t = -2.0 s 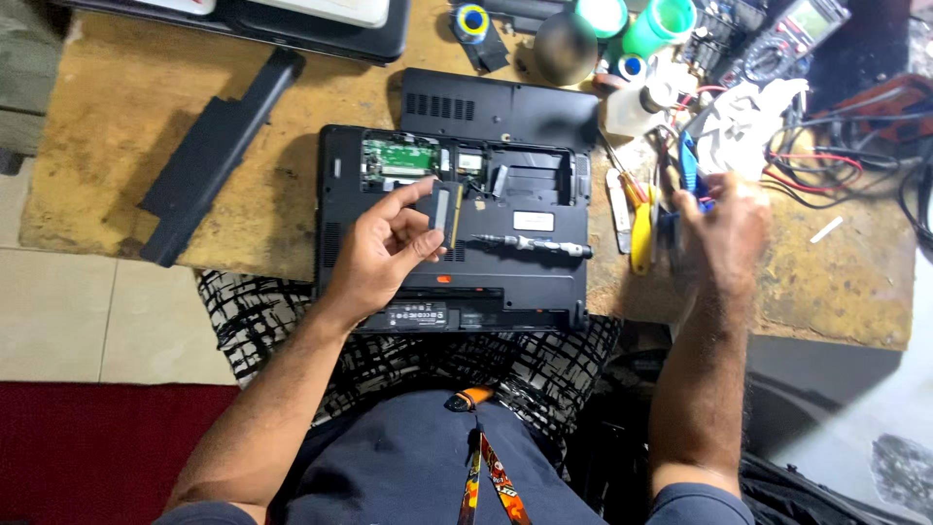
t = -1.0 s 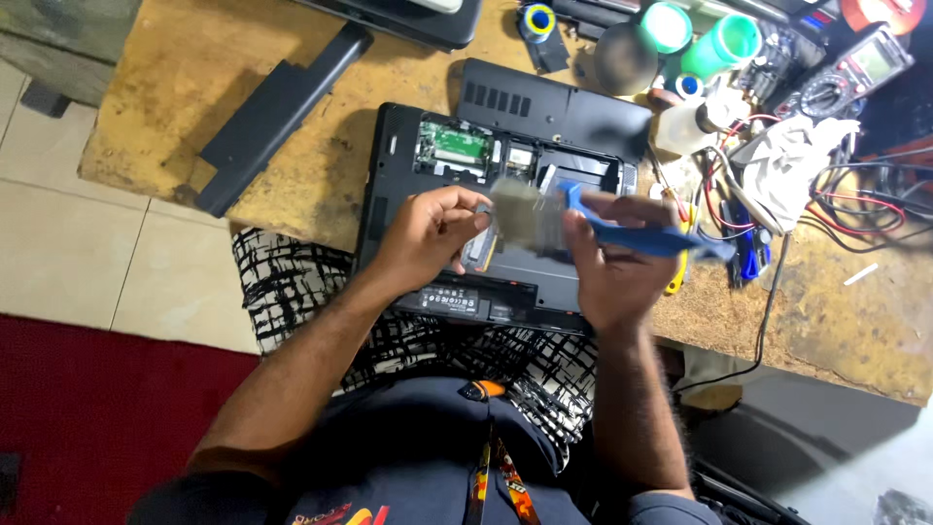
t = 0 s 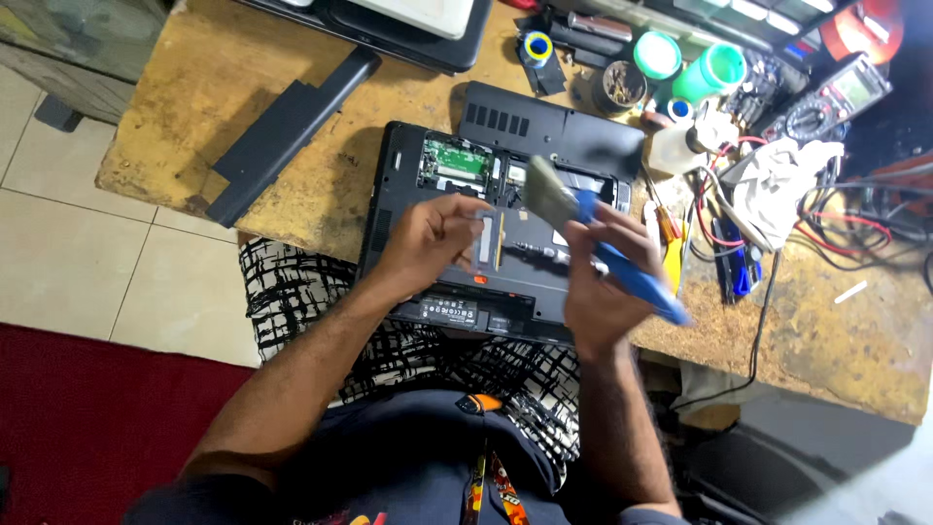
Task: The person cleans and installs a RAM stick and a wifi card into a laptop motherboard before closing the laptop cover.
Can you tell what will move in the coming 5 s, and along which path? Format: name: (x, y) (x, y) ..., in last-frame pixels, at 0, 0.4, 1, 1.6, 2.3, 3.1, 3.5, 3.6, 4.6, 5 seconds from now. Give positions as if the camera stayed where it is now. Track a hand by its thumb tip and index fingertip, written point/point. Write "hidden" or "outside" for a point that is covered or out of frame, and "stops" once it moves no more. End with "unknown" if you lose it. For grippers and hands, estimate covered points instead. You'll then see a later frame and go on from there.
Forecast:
blue RAM stick: (487, 239) (473, 235) (479, 217) (500, 243) (490, 219) (494, 228) (491, 231) (492, 232) (475, 174) (463, 165)
blue-handled paintbrush: (598, 238) (546, 252) (536, 276) (576, 267) (573, 270) (559, 256) (573, 241) (657, 226) (695, 263) (695, 263)
left hand: (477, 224)/(487, 209) (475, 221)/(488, 206) (468, 215)/(477, 204) (484, 219)/(499, 216) (484, 227)/(481, 185) (478, 234)/(492, 214) (478, 234)/(493, 214) (478, 233)/(494, 215) (470, 167)/(483, 183) (414, 143)/(433, 124)
right hand: (574, 223)/(590, 229) (527, 240)/(538, 240) (507, 267)/(516, 267) (562, 248)/(558, 236) (566, 258)/(594, 212) (517, 262)/(529, 229) (540, 226)/(553, 201) (643, 212)/(687, 188) (479, 198)/(489, 172) (489, 162)/(483, 158)

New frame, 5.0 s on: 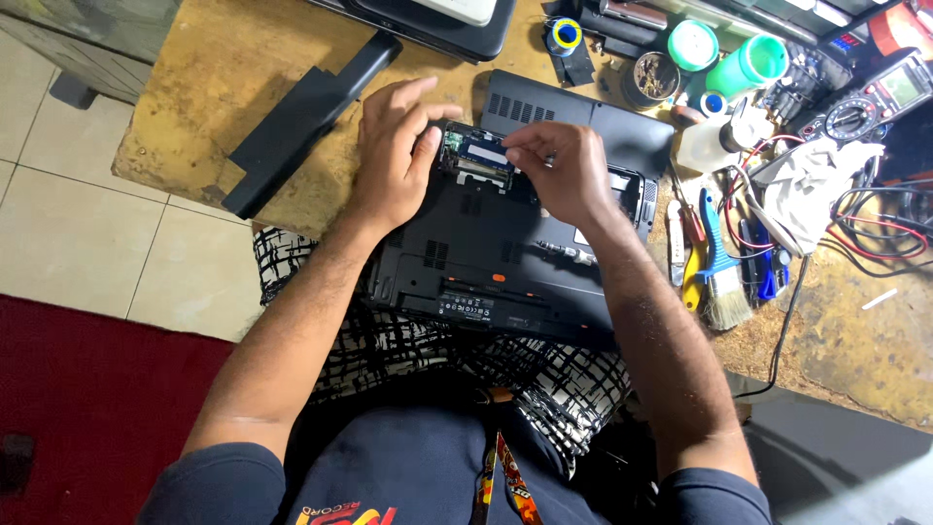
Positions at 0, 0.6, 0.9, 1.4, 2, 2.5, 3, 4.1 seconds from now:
black and silver precision screwdriver: (566, 252) (566, 252) (566, 252) hidden hidden (597, 250) (630, 181) (600, 166)
left hand: (436, 129)/(456, 109) (454, 152)/(468, 143) (458, 152)/(468, 145) (462, 160)/(467, 152) (464, 155)/(471, 146) (506, 166)/(508, 155) (533, 190)/(531, 184) (530, 187)/(553, 168)
right hand: (512, 150)/(506, 146) (504, 154)/(500, 152) (505, 154)/(501, 151) (494, 191)/(496, 153) (503, 196)/(502, 147) (581, 285)/(589, 247) (627, 195)/(630, 172) (595, 164)/(605, 166)

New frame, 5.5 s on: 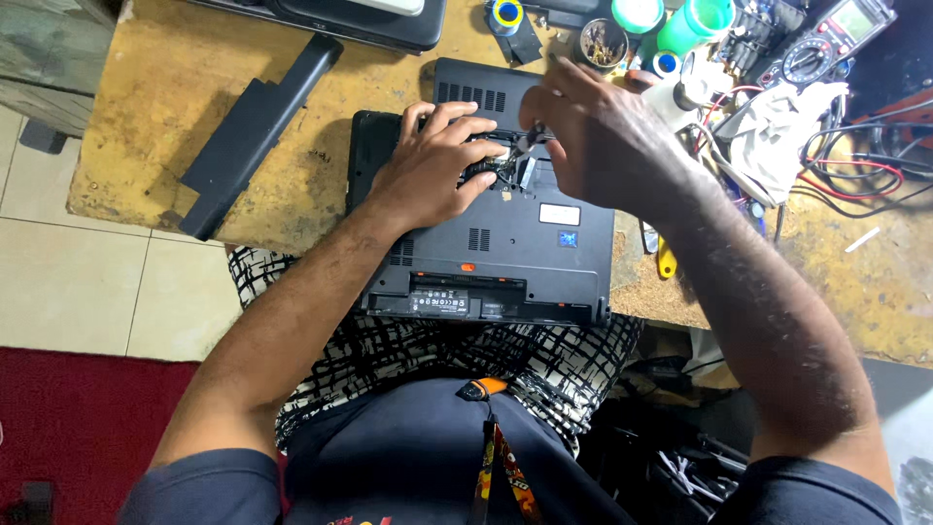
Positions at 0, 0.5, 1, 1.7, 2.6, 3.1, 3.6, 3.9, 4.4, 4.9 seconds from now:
blue-handled paintbrush: (693, 220) (693, 220) (693, 220) (693, 220) (693, 220) (693, 220) (693, 220) (693, 220) (695, 211) (802, 224)
black and silver precision screwdriver: (531, 140) (535, 141) (616, 210) (554, 250) stops
small wifi card: (500, 151) (500, 151) (500, 151) (496, 149) hidden hidden (499, 154) (479, 226) (439, 199) (448, 206)
left hand: (493, 178)/(501, 156) (499, 175)/(502, 149) (492, 205)/(473, 198) (474, 235)/(466, 228) (475, 227)/(469, 220) (474, 225)/(467, 219) (468, 216)/(469, 208) (480, 238)/(489, 209) (436, 202)/(445, 185) (451, 212)/(453, 176)
right hand: (560, 145)/(533, 121) (533, 138)/(538, 138) (587, 217)/(587, 201) (507, 167)/(503, 154) (499, 165)/(484, 163) (506, 155)/(489, 150) (506, 153)/(502, 160) (491, 224)/(486, 217) (686, 217)/(704, 205) (811, 219)/(838, 212)

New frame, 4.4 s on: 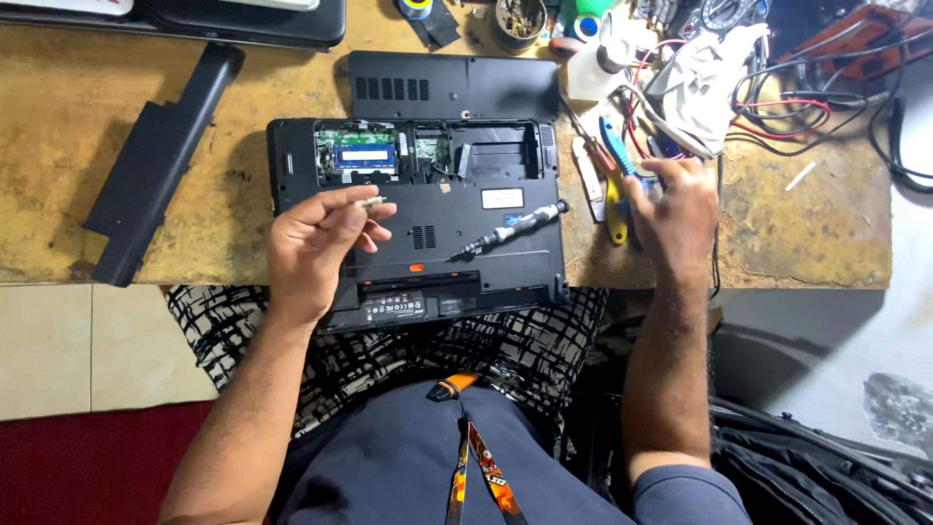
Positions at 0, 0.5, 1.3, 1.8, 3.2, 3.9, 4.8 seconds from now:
blue-handled paintbrush: (636, 175) (732, 177) (484, 179) (440, 222) (669, 163) (649, 169) (649, 169)
small wifi card: (370, 204) (379, 212) (383, 226) hidden (380, 216) (377, 212) (385, 217)
metal tweezers: hidden hidden hidden hidden hidden (609, 204) (455, 247)
left hand: (363, 211)/(371, 190) (380, 219)/(377, 180) (379, 228)/(382, 190) (385, 237)/(380, 192) (386, 220)/(379, 197) (390, 218)/(388, 198) (394, 227)/(391, 202)
right hand: (628, 183)/(644, 168) (739, 171)/(765, 159) (463, 167)/(491, 156) (409, 211)/(408, 169) (621, 179)/(634, 177) (618, 180)/(609, 150) (417, 237)/(428, 222)

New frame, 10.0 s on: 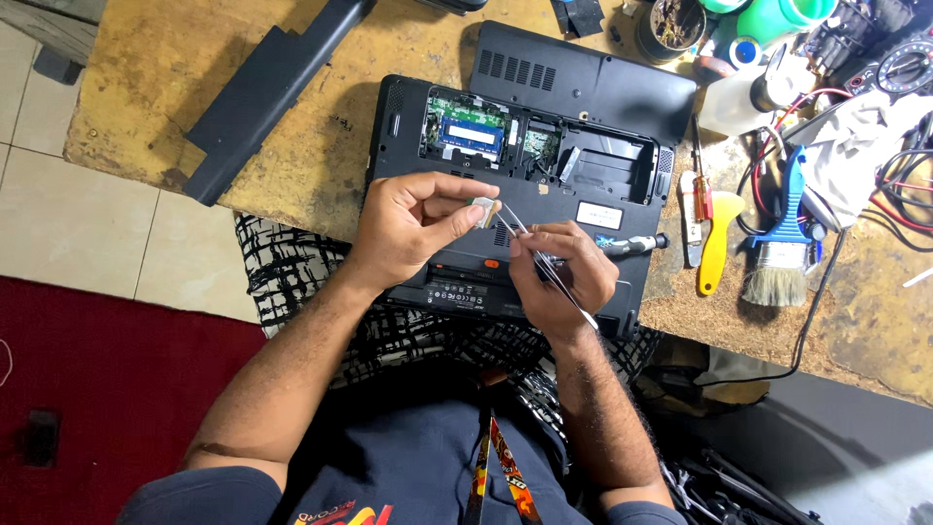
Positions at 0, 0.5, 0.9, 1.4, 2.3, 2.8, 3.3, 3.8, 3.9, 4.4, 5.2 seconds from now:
metal tweezers: (547, 265) (550, 261) (547, 265) (546, 271) (546, 266) (548, 262) (549, 263) (545, 273) (543, 273) (671, 252) (676, 233)
left hand: (486, 213)/(495, 189) (486, 215)/(495, 188) (487, 212)/(495, 184) (485, 209)/(493, 182) (486, 208)/(494, 181) (489, 211)/(495, 186) (488, 213)/(494, 186) (487, 209)/(495, 182) (486, 209)/(494, 182) (482, 202)/(483, 165) (478, 200)/(481, 169)
right hand: (509, 236)/(520, 239) (516, 229)/(528, 236) (510, 234)/(518, 240) (507, 241)/(513, 251) (509, 237)/(514, 244) (511, 230)/(520, 235) (509, 233)/(520, 235) (508, 246)/(510, 251) (503, 247)/(508, 251) (668, 200)/(666, 198) (749, 97)/(793, 62)

